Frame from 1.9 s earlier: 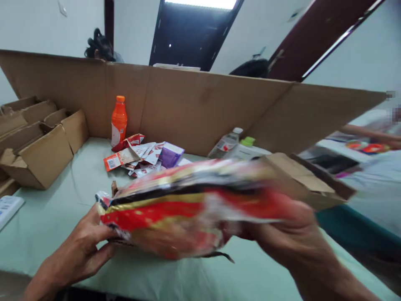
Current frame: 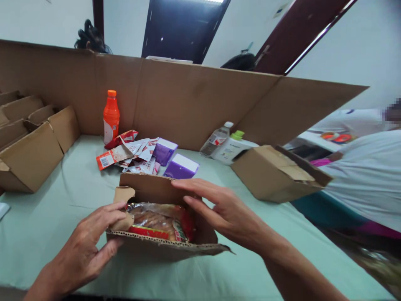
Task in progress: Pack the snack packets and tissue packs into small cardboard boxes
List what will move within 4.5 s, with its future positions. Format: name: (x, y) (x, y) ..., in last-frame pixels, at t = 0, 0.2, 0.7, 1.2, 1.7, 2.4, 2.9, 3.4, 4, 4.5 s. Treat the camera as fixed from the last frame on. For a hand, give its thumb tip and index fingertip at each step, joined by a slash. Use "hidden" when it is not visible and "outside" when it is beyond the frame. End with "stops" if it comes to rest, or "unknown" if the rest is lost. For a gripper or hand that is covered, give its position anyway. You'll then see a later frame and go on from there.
cardboard box with clear tape: (162, 219) (162, 219) (159, 219) (157, 223) (158, 219) (146, 213) (181, 225) outside (272, 198) (272, 198)
left hand: (113, 232)/(128, 219) (114, 232)/(125, 236) (125, 224)/(131, 210) (124, 219)/(131, 192) (127, 225)/(142, 203) (128, 230)/(138, 200) (159, 237)/(173, 209) (266, 242)/(274, 220) (232, 283)/(232, 253) (178, 274)/(182, 256)
right hand: (185, 196)/(169, 188) (217, 218)/(200, 208) (197, 227)/(181, 202) (190, 210)/(179, 189) (184, 247)/(172, 211) (182, 250)/(165, 205) (222, 266)/(201, 222) (388, 285)/(392, 265) outside (158, 227)/(151, 214)

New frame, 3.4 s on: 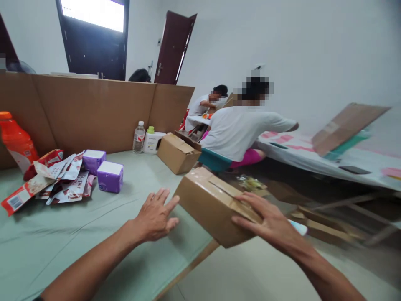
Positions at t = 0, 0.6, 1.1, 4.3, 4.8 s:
cardboard box with clear tape: (216, 206) (121, 204) stops
purple tissue pack: (94, 161) (94, 161) (94, 161) (94, 161) (103, 173)
cardboard box with tape strip: outside outside outside outside (18, 285)
left hand: (175, 222)/(176, 199) (165, 277)/(163, 244) outside/(120, 281) outside outside
right hand: (232, 214)/(232, 198) (235, 187)/(250, 170) (102, 256)/(94, 244) (46, 185)/(53, 185) (102, 170)/(107, 165)

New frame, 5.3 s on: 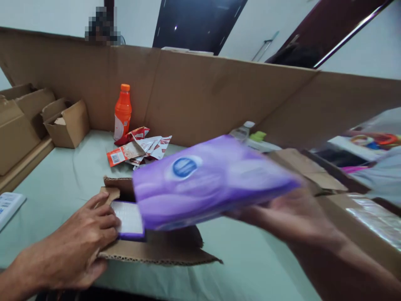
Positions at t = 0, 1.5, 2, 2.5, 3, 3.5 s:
purple tissue pack: (210, 182) (155, 206) hidden hidden hidden hidden
cardboard box with tape strip: (157, 238) (148, 218) (149, 212) (186, 222) (363, 209) (305, 159)
left hand: (105, 252)/(117, 255) (107, 218)/(112, 197) (107, 218)/(120, 203) (129, 228)/(146, 213) (218, 189)/(220, 170) (195, 216)/(202, 206)
right hand: (208, 197)/(200, 163) (182, 206)/(176, 176) (173, 259)/(157, 207) (196, 262)/(181, 220) (275, 228)/(273, 210) (275, 168)/(282, 165)

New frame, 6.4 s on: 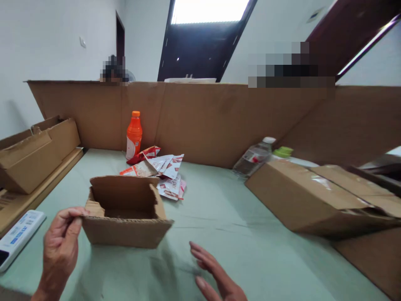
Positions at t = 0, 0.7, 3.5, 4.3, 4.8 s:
small cardboard box: (125, 213) (158, 221) (143, 248) (154, 248) (160, 245)
orange nut packet: (138, 171) (138, 171) hidden (132, 252) (148, 260)
left hand: (79, 217)/(79, 216) (116, 247)/(136, 216) (99, 255)/(101, 269) (98, 269)/(124, 259) (115, 270)/(144, 269)

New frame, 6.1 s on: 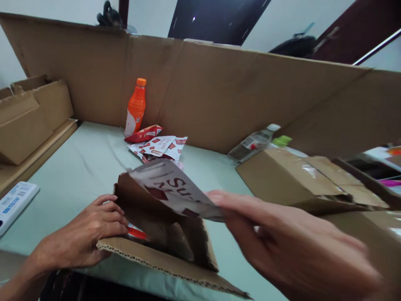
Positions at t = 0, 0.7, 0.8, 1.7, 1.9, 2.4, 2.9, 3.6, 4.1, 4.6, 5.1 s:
small cardboard box: (163, 234) (166, 231) (161, 229) (165, 220) (166, 218) (167, 233) (167, 232) (160, 237) (161, 227) stops
white Super Meal packet: (175, 191) (164, 213) (154, 217) (154, 228) stops
white Super Meal packet: (159, 145) (159, 145) (159, 145) (157, 143) (156, 145) (228, 136) (179, 178) (141, 212) (150, 219) stops
white Super Meal packet: (177, 147) (177, 147) (177, 147) (177, 147) (177, 147) (177, 147) (177, 147) (177, 147) (177, 147) (163, 143) (195, 132)
left hand: (109, 240)/(133, 243) (115, 242)/(134, 243) (115, 241)/(132, 241) (125, 231)/(134, 232) (127, 230)/(132, 232) (116, 245)/(136, 236) (114, 243)/(131, 237) (123, 248)/(136, 231) (121, 222)/(129, 228) unknown
right hand: (221, 212)/(203, 203) (207, 226)/(192, 235) (200, 232)/(189, 246) (157, 150)/(157, 154) (150, 151)/(151, 152) (217, 166)/(214, 177) unknown

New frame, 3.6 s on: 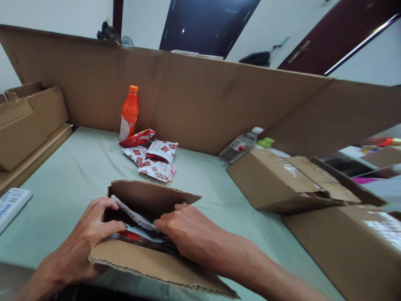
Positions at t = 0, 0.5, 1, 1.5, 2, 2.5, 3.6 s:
small cardboard box: (154, 238) (155, 228) (155, 230) (155, 231) (156, 238) (155, 229) (157, 224)
white Super Meal packet: (135, 215) (143, 221) stops
white Super Meal packet: (163, 150) (163, 150) (156, 147) (181, 136) (155, 203) (135, 213) (152, 216)
left hand: (117, 251)/(129, 234) (116, 226)/(124, 231) unknown
right hand: (172, 230)/(166, 240) (182, 149)/(180, 148) (165, 148)/(167, 148) (197, 137)/(213, 123) (190, 198)/(181, 206) (155, 220)/(152, 227) (186, 233)/(179, 222)

